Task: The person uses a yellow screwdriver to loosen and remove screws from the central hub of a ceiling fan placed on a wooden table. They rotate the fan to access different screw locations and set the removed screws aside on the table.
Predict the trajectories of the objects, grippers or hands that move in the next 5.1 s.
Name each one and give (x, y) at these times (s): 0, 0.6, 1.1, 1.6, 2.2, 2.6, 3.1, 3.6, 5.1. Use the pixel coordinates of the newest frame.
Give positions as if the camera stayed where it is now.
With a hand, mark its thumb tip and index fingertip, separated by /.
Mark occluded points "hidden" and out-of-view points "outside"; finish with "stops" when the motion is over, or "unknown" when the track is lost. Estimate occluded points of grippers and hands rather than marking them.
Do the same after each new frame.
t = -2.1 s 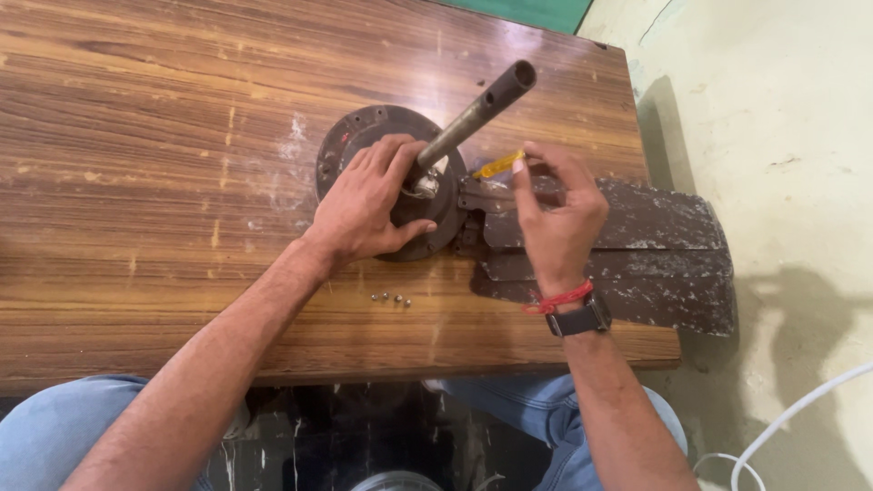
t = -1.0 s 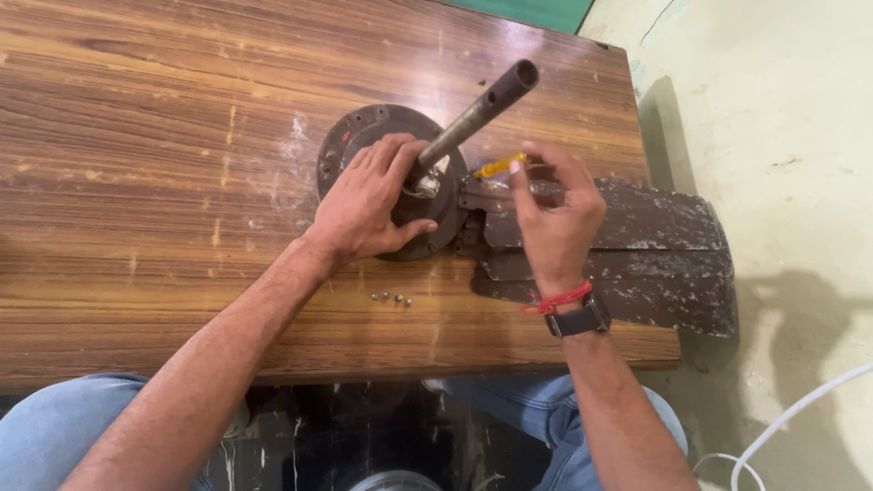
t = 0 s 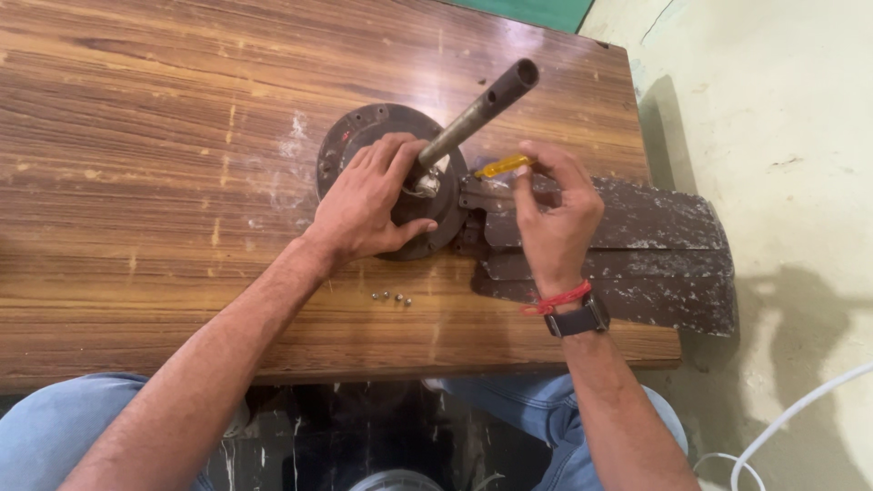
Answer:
yellow screwdriver: (501, 168) (498, 166) (499, 170) (509, 168) (493, 195) (468, 252) (432, 277) hidden (447, 302)
small metal screw: (465, 180) (465, 179) (466, 179) (468, 179) (468, 183) (443, 256) (413, 283) (420, 300) (426, 298)
right hand: (521, 170)/(524, 148) (514, 169)/(524, 142) (513, 173)/(512, 150) (528, 163)/(532, 142) (470, 187)/(471, 181) (452, 264)/(443, 258) (420, 286)/(411, 276) (486, 254)/(474, 236) (426, 306)/(429, 294)

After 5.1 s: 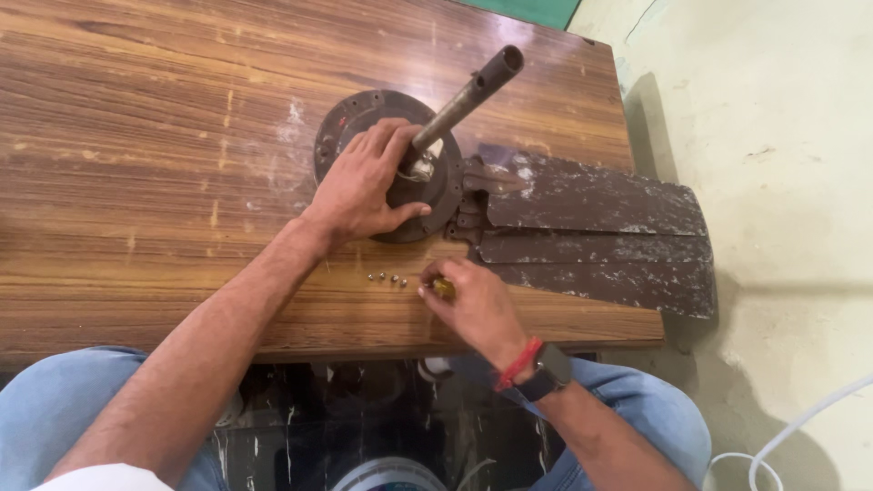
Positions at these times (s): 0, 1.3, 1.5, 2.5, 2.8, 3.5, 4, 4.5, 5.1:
yellow screwdriver: (443, 288) (481, 207) (493, 198) (457, 282) stops
ceiling fan motor hub with downrod: (391, 165) (393, 160) (395, 156) (408, 182) (396, 169) (384, 165) (388, 163) (391, 164) (392, 154)
brown paint-flecked fan blade: (587, 196) (591, 187) (600, 182) (586, 180) stops
small metal screw: (423, 285) (434, 266) stops
left hand: (427, 215)/(415, 128) (412, 149)/(410, 137) (401, 150)/(399, 131) (450, 110)/outside (487, 65)/(490, 27) (395, 47)/(375, 29) (399, 47)/outside (421, 59)/(381, 25) (393, 40)/outside
right hand: (423, 292)/(426, 280) (476, 208)/(475, 165) (477, 198)/(491, 165) (437, 290)/(457, 251) (435, 288)/(453, 262) (436, 289)/(450, 259) stops

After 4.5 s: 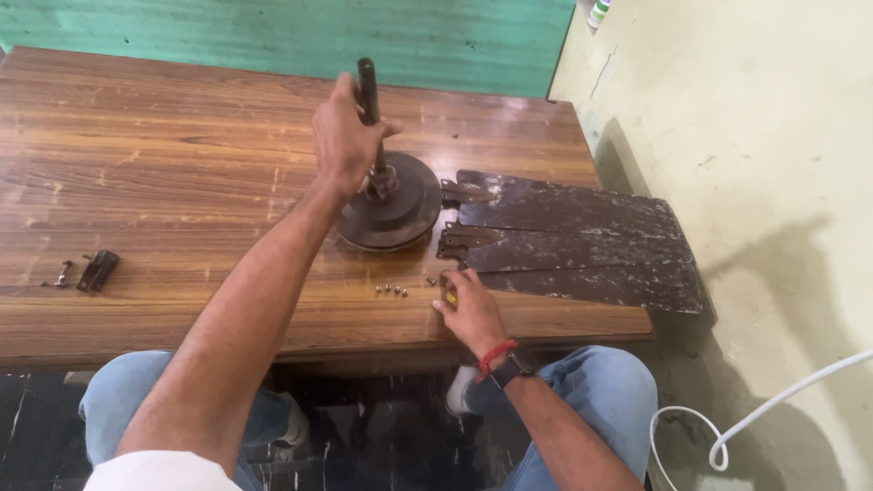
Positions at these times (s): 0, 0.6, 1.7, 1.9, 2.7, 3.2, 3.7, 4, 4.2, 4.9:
yellow screwdriver: (450, 293) (451, 292) (449, 291) (449, 291) (451, 294) (454, 294) (480, 255) (482, 236) (483, 230) (451, 213)
ceiling fan motor hub with downrod: (386, 199) (387, 193) (389, 191) (387, 190) (378, 187) (374, 188) (373, 185) (375, 185) (380, 184) (381, 188)
brown paint-flecked fan blade: (566, 248) (566, 248) (566, 248) (566, 248) (566, 248) (566, 248) (563, 247) (567, 245) (575, 247) (547, 230)
left hand: (398, 124)/(369, 107) (380, 115)/(375, 89) (409, 123)/(386, 110) (381, 128)/(378, 106) (384, 146)/(381, 137) (386, 154)/(374, 141) (372, 159)/(375, 143) (383, 183)/(373, 142) (396, 225)/(374, 141) (410, 233)/(373, 158)
right hand: (436, 301)/(444, 275) (435, 300)/(444, 272) (435, 300)/(443, 272) (436, 299)/(444, 271) (436, 300)/(444, 271) (438, 302)/(446, 273) (462, 258)/(471, 231) (463, 246)/(468, 209) (466, 249)/(465, 213) (428, 226)/(432, 191)

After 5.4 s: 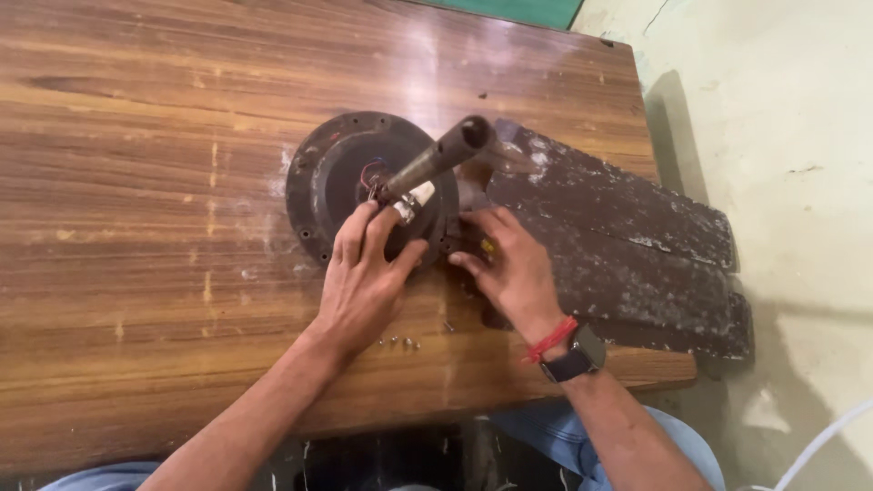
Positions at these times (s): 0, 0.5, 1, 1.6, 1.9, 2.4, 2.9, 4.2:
yellow screwdriver: (487, 245) (487, 259) (501, 247) (481, 249) (483, 251) (470, 256) (400, 299) (413, 301)
brown paint-flecked fan blade: (603, 277) (604, 307) (610, 307) (606, 308) (604, 308) (604, 310) (609, 316) (609, 316)
left hand: (404, 264)/(418, 244) (404, 263)/(421, 243) (392, 269)/(419, 246) (389, 265)/(417, 247) (395, 267)/(418, 246) (394, 253)/(410, 235) (375, 246)/(380, 239) (378, 240)/(359, 225)
right hand: (450, 257)/(463, 214) (455, 268)/(472, 223) (464, 255)/(475, 208) (458, 243)/(461, 201) (455, 249)/(469, 202) (467, 270)/(443, 212) (409, 313)/(384, 278) (440, 284)/(435, 266)

